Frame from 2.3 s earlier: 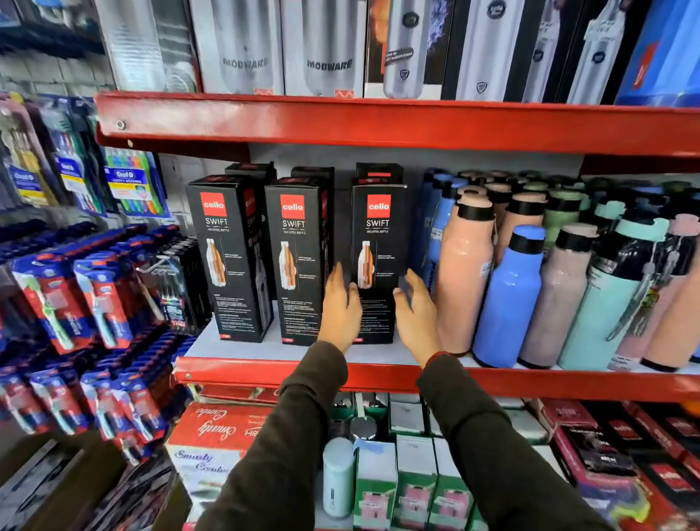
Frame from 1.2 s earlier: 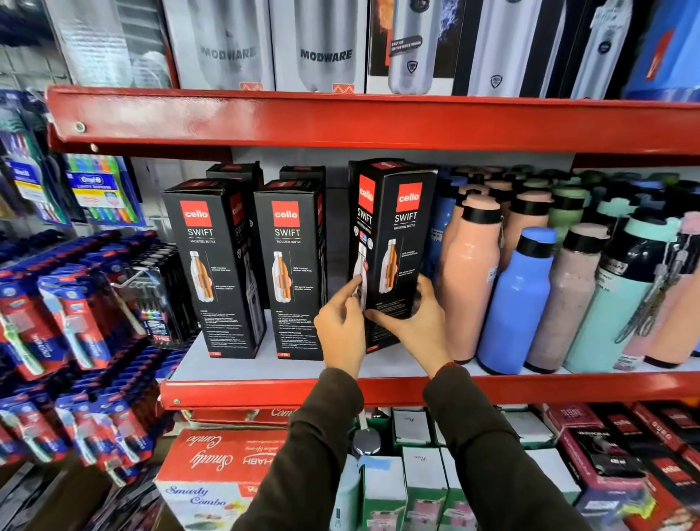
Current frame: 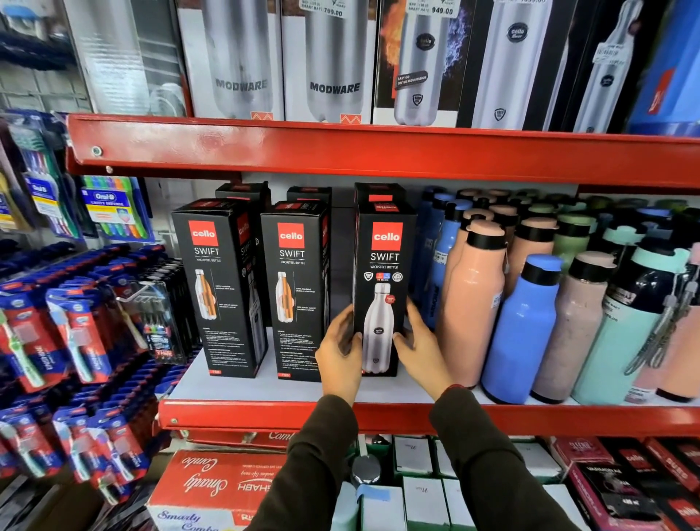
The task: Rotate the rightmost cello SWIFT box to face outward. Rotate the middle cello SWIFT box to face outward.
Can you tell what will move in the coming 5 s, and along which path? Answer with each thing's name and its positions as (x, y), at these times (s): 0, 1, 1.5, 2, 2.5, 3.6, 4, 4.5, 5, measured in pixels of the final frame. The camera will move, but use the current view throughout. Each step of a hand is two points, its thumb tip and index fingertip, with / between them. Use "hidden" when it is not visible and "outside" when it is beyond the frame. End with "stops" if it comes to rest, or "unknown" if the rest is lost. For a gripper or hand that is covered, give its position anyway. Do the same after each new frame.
left hand: (359, 339)/(353, 307) (321, 335)/(320, 309) (271, 325)/(270, 309) (253, 315)/(273, 305) (252, 325)/(258, 304) (280, 337)/(275, 316) (283, 339)/(276, 321) (261, 340)/(256, 318) (198, 326)/(193, 305)
right hand: (396, 337)/(401, 293) (386, 340)/(392, 328) (312, 338)/(325, 314) (288, 337)/(318, 302) (279, 340)/(320, 301) (317, 345)/(331, 298) (319, 354)/(332, 315) (308, 349)/(312, 323) (245, 343)/(260, 312)

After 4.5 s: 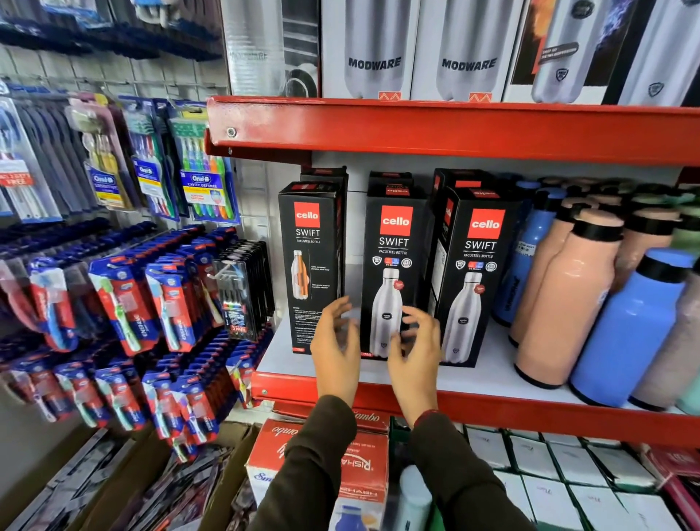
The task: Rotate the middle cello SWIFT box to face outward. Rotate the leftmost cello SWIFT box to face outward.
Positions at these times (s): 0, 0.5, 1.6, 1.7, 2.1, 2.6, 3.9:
black cello SWIFT bottle box: (312, 268) (312, 268) (309, 260) (305, 261) (304, 264) (312, 268) (303, 285)
left hand: (352, 322)/(348, 300) (289, 305)/(282, 285) (272, 299)/(273, 280) (273, 301)/(275, 280) (283, 310)/(282, 289) (290, 306)/(291, 293) (278, 342)/(271, 326)
right hand: (396, 334)/(402, 309) (333, 324)/(345, 294) (288, 321)/(326, 283) (289, 320)/(337, 274) (311, 316)/(337, 274) (325, 318)/(341, 283) (352, 328)/(356, 306)

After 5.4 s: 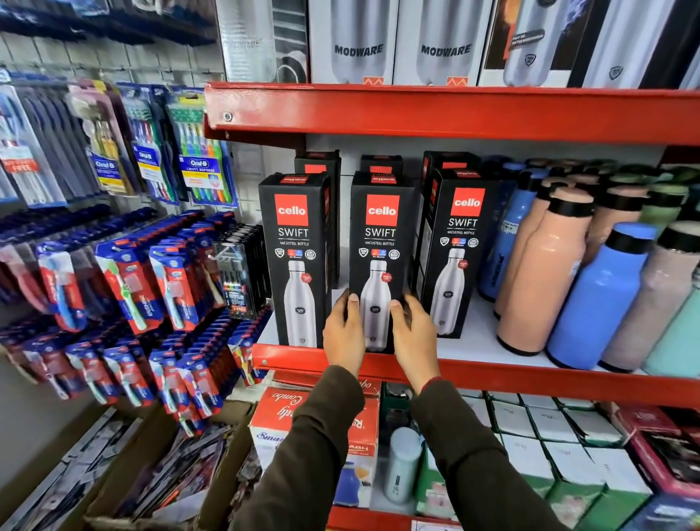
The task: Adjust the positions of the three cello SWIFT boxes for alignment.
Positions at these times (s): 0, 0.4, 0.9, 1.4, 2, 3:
black cello SWIFT bottle box: (454, 254) (454, 254) (454, 254) (454, 254) (459, 261) (471, 274)
left hand: (352, 296)/(351, 289) (355, 303)/(351, 296) (374, 321)/(349, 298) (444, 298)/(424, 276) (438, 290)/(434, 286) (449, 311)/(440, 304)
right hand: (395, 302)/(401, 291) (398, 308)/(399, 296) (432, 305)/(434, 291) (469, 298)/(479, 284) (478, 305)/(478, 293) (491, 327)/(487, 311)

